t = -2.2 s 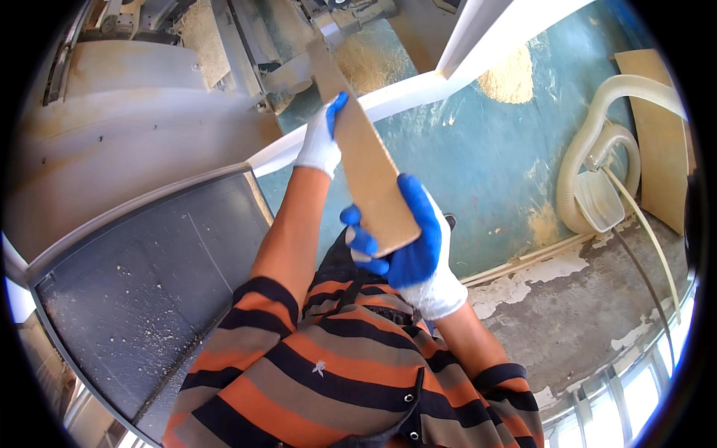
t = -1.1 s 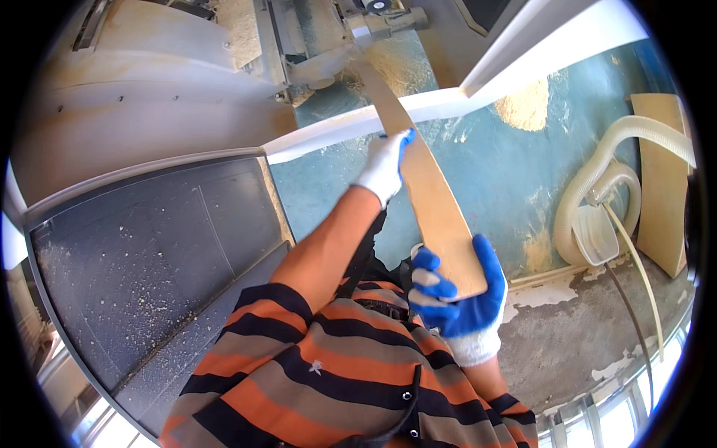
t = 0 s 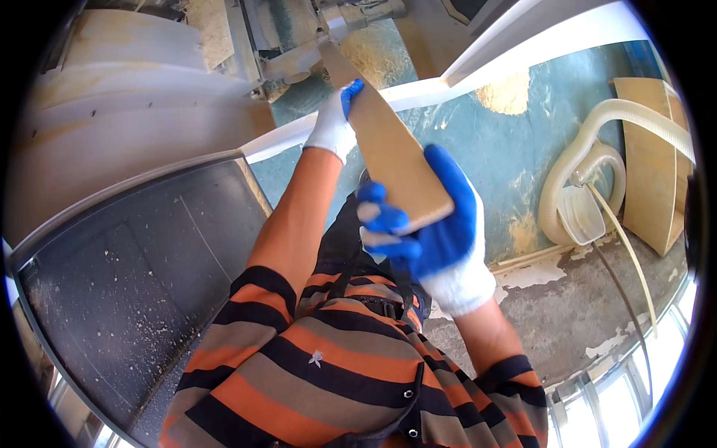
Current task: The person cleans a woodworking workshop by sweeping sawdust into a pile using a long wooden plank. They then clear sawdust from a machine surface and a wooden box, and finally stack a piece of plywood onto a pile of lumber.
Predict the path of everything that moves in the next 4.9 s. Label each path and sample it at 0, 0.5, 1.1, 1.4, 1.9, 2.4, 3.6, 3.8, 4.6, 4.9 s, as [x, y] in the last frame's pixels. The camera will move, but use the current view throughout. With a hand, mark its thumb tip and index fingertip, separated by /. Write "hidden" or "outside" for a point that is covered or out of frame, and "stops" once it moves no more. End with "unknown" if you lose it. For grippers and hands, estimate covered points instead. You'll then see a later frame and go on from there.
long wooden plank: [375, 129] [385, 155] [335, 135] [323, 107] [314, 125] [350, 132] [344, 125] [342, 116] [320, 104] [343, 124]
left hand: [354, 82]/[361, 85] [361, 112]/[369, 116] [319, 90]/[325, 90] [315, 68]/[323, 72] [300, 93]/[309, 103] [334, 88]/[341, 100] [336, 98]/[346, 107] [328, 85]/[337, 91] [322, 73]/[327, 81] [336, 107]/[335, 113]
right hand: [439, 151]/[377, 153] [461, 206]/[409, 209] [356, 255]/[404, 182] [319, 210]/[376, 112] [298, 276]/[331, 188] [367, 251]/[391, 170] [343, 226]/[364, 139] [341, 235]/[354, 151] [341, 143]/[363, 74] [369, 177]/[392, 119]

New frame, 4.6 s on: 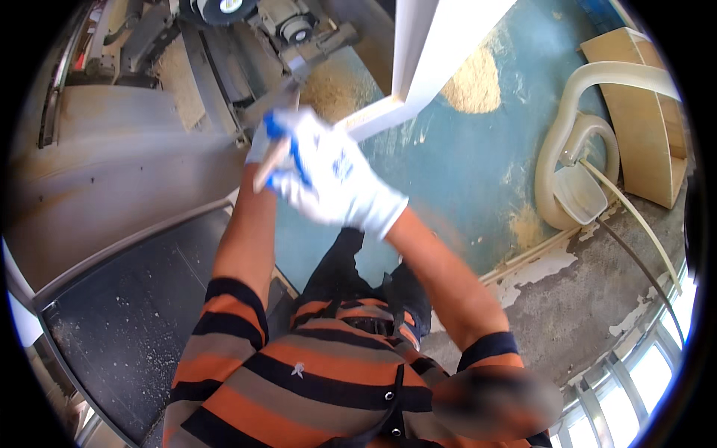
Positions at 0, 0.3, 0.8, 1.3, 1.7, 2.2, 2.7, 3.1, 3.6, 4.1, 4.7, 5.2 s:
long wooden plank: [274, 151] [297, 164] [311, 149] [309, 142] [292, 147] [381, 195] [421, 263] [431, 274] [387, 199] [408, 182] [432, 213] [428, 242]
left hand: [281, 119]/[287, 126] [299, 148]/[300, 153] [305, 120]/[305, 125] [308, 116]/[305, 121] [294, 128]/[299, 133] [388, 200]/[387, 204] [490, 329]/[488, 327] [471, 307]/[468, 308] [395, 210]/[393, 207] [410, 178]/[406, 178] [449, 266]/[447, 268] [339, 301]/[341, 299]
right hand: [274, 186]/[282, 125] [307, 209]/[317, 155] [318, 216]/[334, 166] [312, 200]/[324, 165] [289, 181]/[295, 145] [449, 326]/[472, 278] [520, 368]/[530, 345] [507, 357]/[514, 336] [425, 241]/[429, 226] [405, 217]/[413, 209] [461, 310]/[472, 296] [474, 329]/[486, 315]

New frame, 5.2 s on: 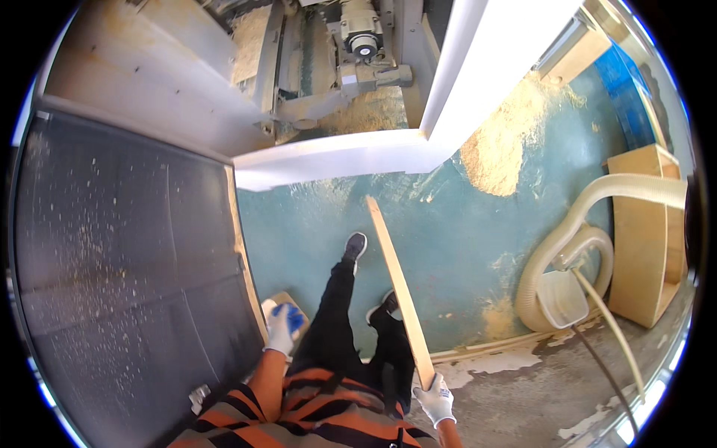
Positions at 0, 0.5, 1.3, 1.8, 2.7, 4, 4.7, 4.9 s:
long wooden plank: [400, 286] [415, 304] [446, 321] [485, 304] [501, 303] [480, 315] [503, 405] [496, 412]
dark gray machine door: [129, 269] [129, 269] [146, 298] [165, 315] [263, 31] [269, 30] [297, 45] [297, 45]
left hand: [287, 306]/[290, 306] [269, 370]/[274, 372] [218, 384]/[220, 371] [297, 402]/[297, 384] [414, 118]/[412, 120] [432, 83]/[413, 89] [371, 281]/[369, 279] [439, 270]/[432, 267]
right hand: [418, 389]/[435, 379] [447, 389]/[463, 378] [454, 406]/[470, 400] [504, 373]/[516, 368] [509, 372]/[523, 369] [469, 388]/[479, 390] outside/[483, 446] outside

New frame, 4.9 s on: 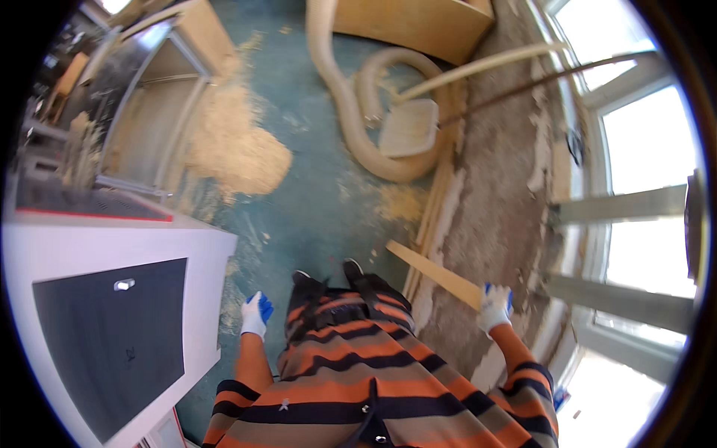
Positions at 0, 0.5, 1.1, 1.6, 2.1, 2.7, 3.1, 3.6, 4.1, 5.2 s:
left hand: [260, 293]/[259, 295] [268, 303]/[269, 306] [260, 283]/[263, 286] [239, 194]/[240, 199] [224, 161]/[226, 165] [235, 101]/[235, 103] [212, 34]/[213, 38] [225, 51]/[229, 51] [211, 19]/[213, 21] outside
right hand: [483, 315]/[490, 292] [498, 306]/[504, 277] [403, 266]/[407, 258] [371, 216]/[378, 216] [366, 140]/[371, 146] [284, 23]/[285, 28] outside outside outside outside

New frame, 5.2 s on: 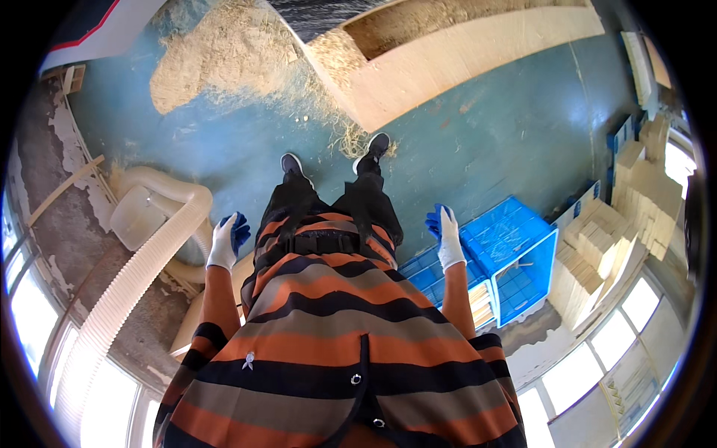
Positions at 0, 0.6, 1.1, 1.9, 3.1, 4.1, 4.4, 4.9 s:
left hand: [233, 213]/[237, 215] [197, 228]/[201, 229] [189, 219]/[195, 218] [196, 186]/[200, 183] [216, 212]/[218, 215] [241, 183]/[243, 186] [232, 166]/[235, 167] [231, 171]/[235, 174]
right hand: [440, 208]/[435, 206] [366, 180]/[367, 177] [361, 211]/[364, 214] [361, 149]/[362, 155] [401, 181]/[397, 182] [406, 191]/[403, 189] [402, 189]/[397, 187] [399, 184]/[397, 182]

